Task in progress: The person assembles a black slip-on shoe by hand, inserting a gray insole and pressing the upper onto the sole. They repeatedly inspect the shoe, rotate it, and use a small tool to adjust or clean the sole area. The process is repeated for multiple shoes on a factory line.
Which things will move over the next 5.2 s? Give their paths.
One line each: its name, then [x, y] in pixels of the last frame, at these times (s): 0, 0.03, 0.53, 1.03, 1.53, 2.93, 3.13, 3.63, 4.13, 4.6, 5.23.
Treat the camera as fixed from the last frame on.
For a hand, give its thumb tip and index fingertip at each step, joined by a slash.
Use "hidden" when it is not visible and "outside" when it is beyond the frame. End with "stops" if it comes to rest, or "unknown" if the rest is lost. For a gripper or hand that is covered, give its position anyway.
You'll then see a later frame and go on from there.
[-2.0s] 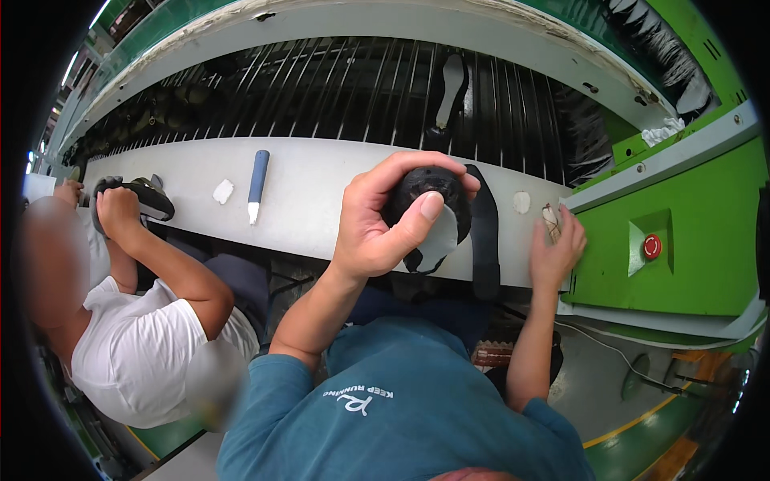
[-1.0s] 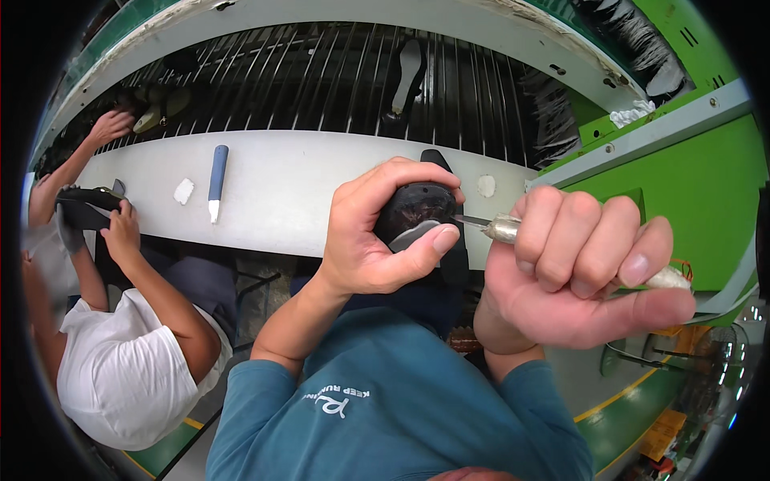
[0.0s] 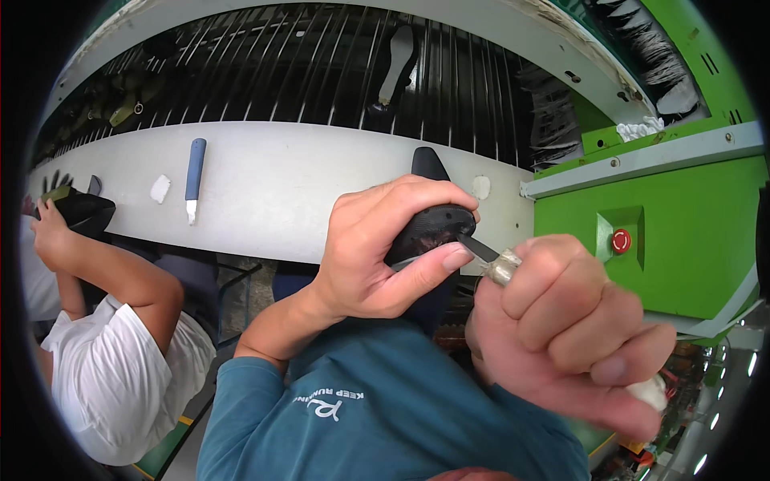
black shoe upper on a last: [431, 231] [432, 229] [419, 203] [440, 228] [446, 215] [442, 189] [447, 184] [445, 190] [351, 193] [405, 243] [422, 255]
black rubber sole: [430, 167] [430, 167] [430, 167] [430, 167] [430, 167] [430, 167] [430, 167] [430, 167] [430, 167] [430, 167] [466, 235]
small blade tool with tape-wrapped handle: [517, 274] [518, 272] [504, 234] [526, 265] [526, 236] [528, 209] [533, 208] [522, 214] [712, 336] [548, 217] [526, 237]
left hand: [457, 254]/[463, 199] [457, 252]/[462, 199] [446, 220]/[453, 171] [455, 247]/[473, 197] [459, 235]/[474, 181] [456, 197]/[471, 155] [458, 195]/[471, 153] [456, 202]/[468, 157] [393, 184]/[386, 141] [386, 205]/[383, 155] [412, 235]/[415, 193]
right hand: [637, 432]/[600, 371] [649, 423]/[608, 364] [675, 381]/[634, 320] [660, 425]/[614, 375] [706, 367]/[642, 314] [694, 329]/[654, 273] [699, 327]/[663, 269] [696, 329]/[654, 265] [592, 254]/[562, 204] [502, 199]/[518, 190] [410, 194]/[450, 164]

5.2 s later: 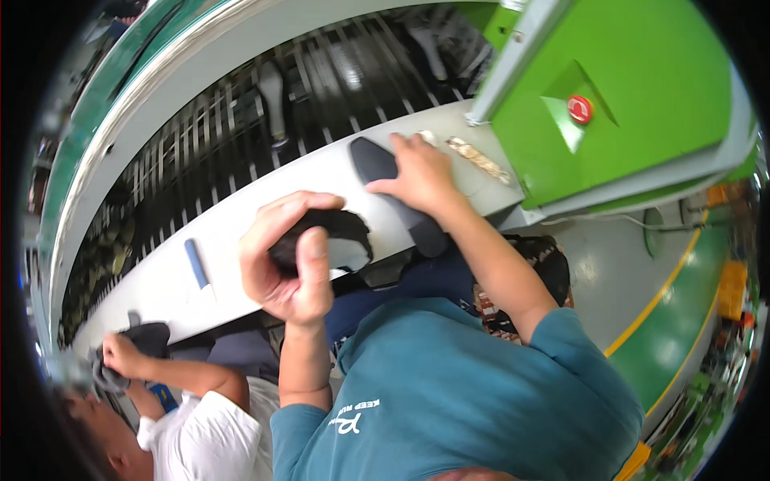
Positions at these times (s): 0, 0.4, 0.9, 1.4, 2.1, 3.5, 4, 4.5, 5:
black shoe upper on a last: [333, 240] [310, 236] [289, 222] [287, 217] [293, 216] [309, 240] [365, 286] [336, 234] [334, 253]
black rubber sole: [397, 198] [365, 197] [318, 291] [315, 288] [320, 282] [324, 296] [389, 320] [335, 288] [367, 322]
left hand: [319, 229]/[291, 198] [331, 223]/[303, 192] [218, 291]/[310, 181] [207, 294]/[310, 181] [211, 284]/[312, 183] [315, 261]/[323, 206] [383, 304]/[372, 240] [299, 184]/[324, 147] [253, 203]/[309, 172]
right hand: [373, 186]/[395, 140] [388, 146]/[382, 134] [344, 250]/[355, 255] [333, 243]/[345, 250] [335, 241]/[347, 252] [346, 263]/[363, 268] [384, 297]/[411, 301] [341, 160]/[371, 202] [312, 183]/[339, 201]

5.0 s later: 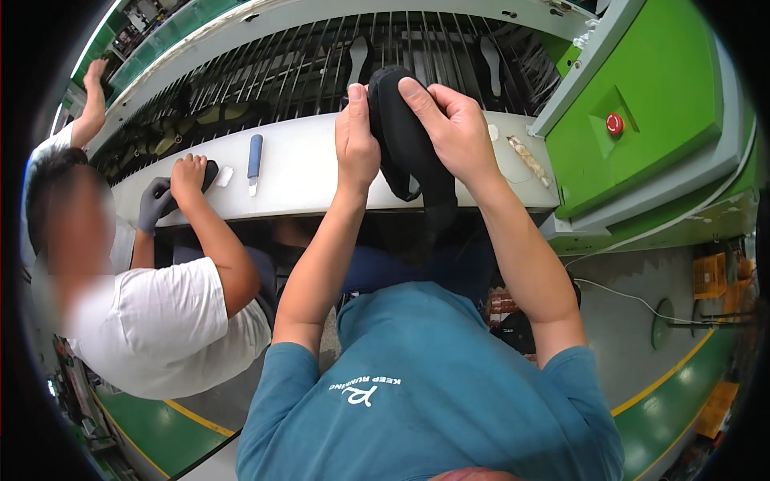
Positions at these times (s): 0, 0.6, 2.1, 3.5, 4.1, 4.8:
black shoe upper on a last: [391, 156] [396, 153] [371, 164] [400, 146] [385, 153] [359, 153]
black rubber sole: [420, 156] [426, 132] [377, 188] [419, 155] [397, 164] [372, 164]
left hand: [349, 88]/[397, 91] [355, 65]/[398, 79] [344, 180]/[360, 146] [419, 171]/[409, 135] [417, 168]/[406, 128] [312, 157]/[322, 143]
right hand: [404, 85]/[411, 120] [395, 68]/[402, 85] [388, 192]/[408, 176] [398, 181]/[387, 111] [396, 153]/[397, 98] [448, 169]/[441, 152]

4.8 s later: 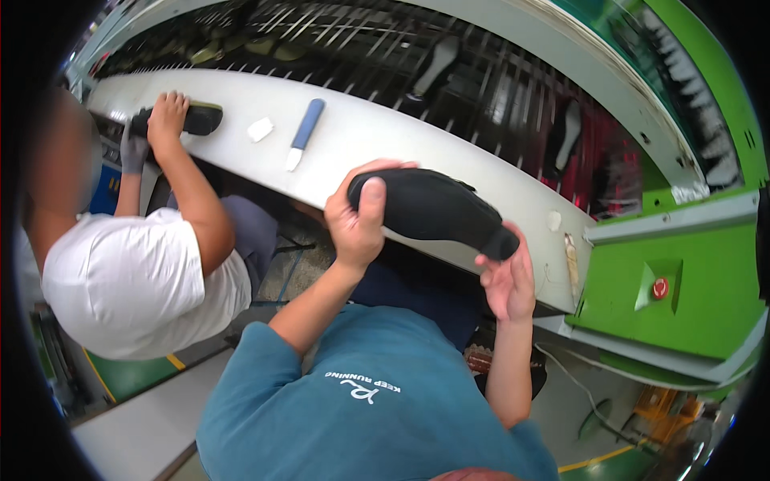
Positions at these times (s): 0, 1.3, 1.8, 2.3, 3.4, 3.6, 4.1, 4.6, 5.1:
black shoe upper on a last: [427, 192] [490, 176] [456, 141] [441, 122] [447, 108] [448, 118] [467, 171] [439, 164] [439, 176]
black rubber sole: [436, 213] [515, 242] [479, 181] [464, 155] [463, 161] [466, 172] [476, 220] [461, 221] [463, 229]
left hand: [379, 181]/[394, 163] [519, 192]/[524, 139] [417, 94]/[472, 83] [389, 62]/[463, 75] [465, 127]/[456, 87] [472, 142]/[460, 99] [481, 215]/[477, 130] [453, 200]/[434, 123] [452, 215]/[442, 138]
right hand: [505, 253]/[503, 224] [494, 224]/[518, 227] [451, 193]/[507, 162] [438, 160]/[486, 131] [434, 172]/[480, 138] [438, 183]/[484, 147] [493, 205]/[504, 189] [454, 203]/[474, 174] [461, 213]/[481, 188]

